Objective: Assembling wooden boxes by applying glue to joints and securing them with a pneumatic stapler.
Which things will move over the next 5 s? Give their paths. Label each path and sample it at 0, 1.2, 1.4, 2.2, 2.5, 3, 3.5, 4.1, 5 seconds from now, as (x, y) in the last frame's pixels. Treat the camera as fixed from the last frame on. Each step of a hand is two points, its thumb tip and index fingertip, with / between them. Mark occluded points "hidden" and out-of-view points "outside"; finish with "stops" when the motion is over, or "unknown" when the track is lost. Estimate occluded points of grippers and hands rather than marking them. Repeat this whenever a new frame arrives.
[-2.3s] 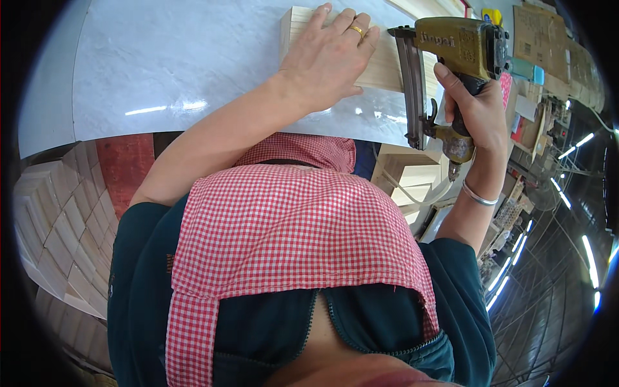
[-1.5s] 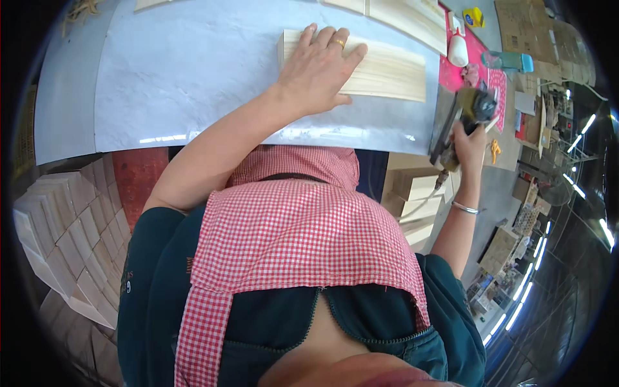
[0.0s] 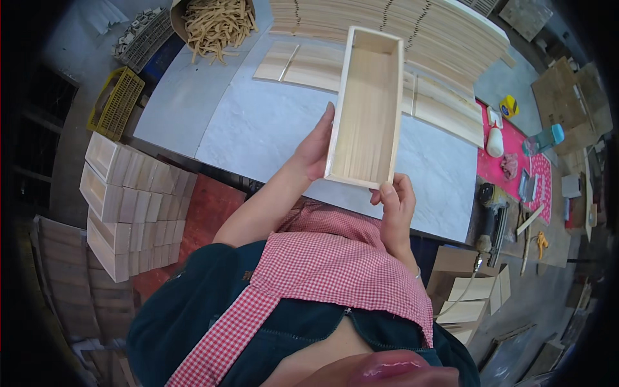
wooden box with bottom: (368, 108) (142, 118) (87, 215) (103, 234) (93, 238) hidden hidden hidden hidden
left hand: (330, 104)/(364, 110) (144, 159)/(135, 141) (73, 229)/(69, 222) (90, 239)/(92, 246) (84, 246)/(84, 253) (350, 200)/(363, 192) (400, 241)/(416, 236) (398, 242)/(411, 235) (401, 238)/(405, 239)
right hand: (380, 184)/(380, 177) (338, 168)/(329, 162) (332, 171)/(322, 167) (319, 183)/(313, 184) (321, 192)/(316, 189) (444, 220)/(466, 209) unknown

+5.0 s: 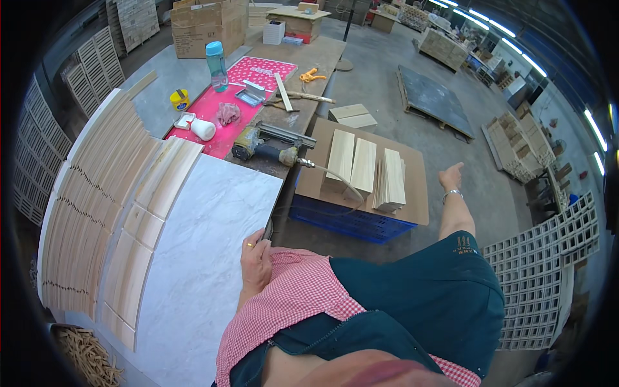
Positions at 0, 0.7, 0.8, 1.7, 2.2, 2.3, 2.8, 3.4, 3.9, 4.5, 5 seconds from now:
grooved wooden strip / box frame: (140, 237) (140, 237) (140, 237) (140, 237) (140, 237) (140, 237) (152, 242) (158, 262) (141, 250) (189, 245) (194, 242)
left hand: (269, 247)/(271, 243) (268, 245)/(269, 239) (269, 246)/(271, 240) (273, 250)/(273, 244) (270, 251)/(270, 249) (263, 255)/(263, 253) (193, 320)/(191, 315) (131, 342)/(122, 334) (153, 348)/(153, 350) (163, 297)/(153, 288) (166, 285)/(162, 283)
right hand: (446, 173)/(463, 163) (449, 183)/(453, 181) (435, 199)/(434, 201) (376, 228)/(382, 230) (328, 232)/(329, 231) (303, 231)/(302, 229) (184, 188)/(173, 182) (200, 181)/(186, 177) (186, 176)/(190, 168) (212, 249)/(205, 243) (207, 274)/(204, 262)

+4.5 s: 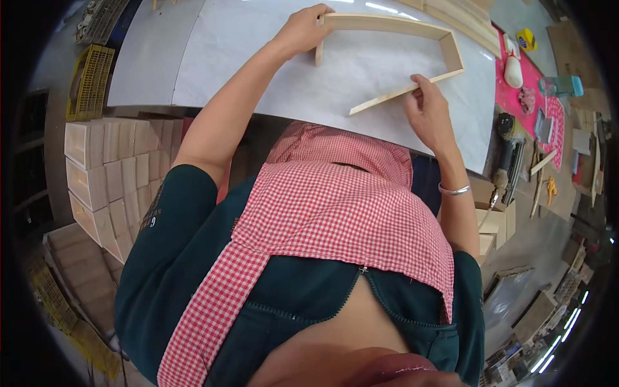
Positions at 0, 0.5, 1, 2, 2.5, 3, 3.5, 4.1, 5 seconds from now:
pneumatic stapler: (508, 148) (508, 148) (508, 148) (508, 148) (508, 148) (508, 148) (508, 148) (508, 148) (533, 138)
grooved wooden strip / box frame: (392, 56) (393, 61) (394, 61) (399, 58) (405, 62) (396, 55) (398, 60) (380, 51) (405, 56)
left hand: (328, 30)/(332, 15) (342, 31)/(340, 26) (345, 42)/(338, 26) (327, 79)/(328, 24) (334, 79)/(328, 26) (332, 72)/(330, 26) (337, 73)/(338, 31) (325, 70)/(326, 23) (339, 76)/(332, 31)
right hand: (409, 94)/(413, 83) (376, 86)/(390, 82) (375, 77)/(388, 75) (319, 55)/(334, 53) (334, 78)/(330, 71) (331, 79)/(327, 69) (326, 62)/(333, 57) (498, 207)/(498, 206) (507, 148)/(517, 155)

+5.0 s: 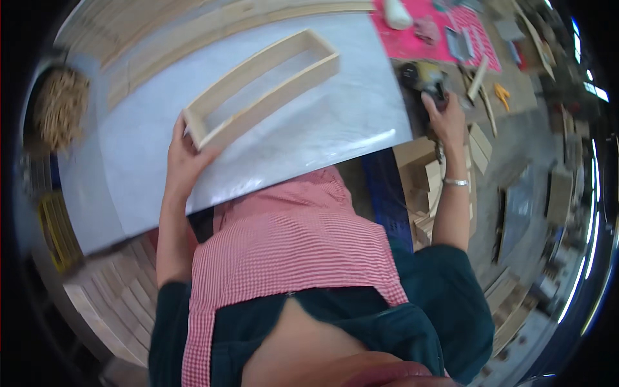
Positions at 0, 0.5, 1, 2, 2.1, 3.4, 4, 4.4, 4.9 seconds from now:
pneumatic stapler: (430, 89) (455, 107) (325, 173) (339, 162) (331, 168) (382, 123) (427, 91) (418, 88) (418, 88)
grooved wooden strip / box frame: (263, 87) (285, 69) (303, 67) (297, 71) (283, 61) (270, 58) (235, 119) (243, 114) (243, 119)
left hand: (217, 152)/(191, 113) (249, 128)/(228, 101) (256, 145)/(228, 100) (249, 130)/(232, 103) (242, 127)/(234, 106) (220, 122)/(228, 114) (186, 176)/(166, 128) (187, 176)/(164, 135) (180, 181)/(164, 144)
right hand: (426, 95)/(442, 93) (444, 109)/(451, 107) (326, 196)/(335, 170) (324, 205)/(326, 169) (324, 211)/(324, 176) (379, 137)/(391, 125) (417, 105)/(430, 88) (437, 83)/(440, 87) (455, 87)/(462, 89)

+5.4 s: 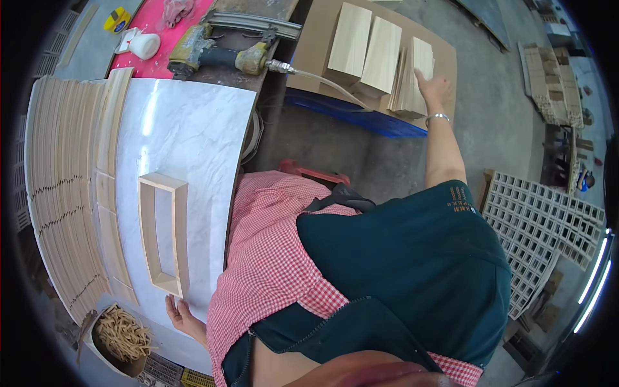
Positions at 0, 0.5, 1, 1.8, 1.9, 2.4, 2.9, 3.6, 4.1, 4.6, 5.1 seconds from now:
thin wooden bottom panel: (423, 64) (424, 71) (413, 2) outside outside outside stops
white glue bottle with red nozzle: (143, 45) (143, 45) (143, 45) (143, 45) (143, 45) (148, 31) (159, 236) (162, 280) (146, 275) (142, 263) (139, 232)
left hand: (179, 301)/(167, 294) (181, 302)/(169, 297) (187, 299)/(178, 294) (190, 300)/(180, 296) (190, 301)/(180, 297) (201, 280)/(182, 280) (188, 268)/(174, 274) stops
right hand: (417, 72)/(437, 80) (418, 91)/(432, 95) (407, 31)/(421, 34) outside (217, 1)/outside (155, 34)/(170, 12) (161, 211)/(145, 185) (170, 264)/(142, 250) (153, 261)/(126, 251) (149, 244)/(123, 230) (149, 206)/(127, 183)

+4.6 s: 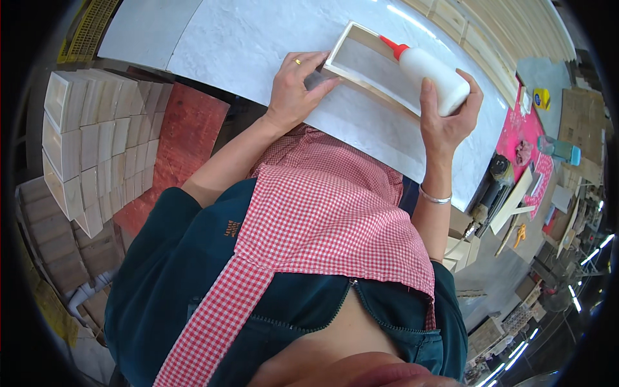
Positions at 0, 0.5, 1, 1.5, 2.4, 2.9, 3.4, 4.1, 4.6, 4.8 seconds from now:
grooved wooden strip / box frame: (392, 75) (393, 80) (398, 82) (399, 82) (401, 81) (399, 82) stops
white glue bottle with red nozzle: (431, 79) (465, 115) (484, 143) (489, 159) (454, 168) (393, 115) (433, 153) (467, 193) (501, 173) (521, 140)
right hand: (422, 80)/(459, 71) (456, 114)/(487, 114) (479, 142)/(503, 148) (486, 156)/(507, 164) (451, 171)/(473, 165) (384, 118)/(425, 102) (427, 153)/(459, 148) (465, 193)/(486, 198) (499, 177)/(509, 186) (516, 140)/(522, 154)

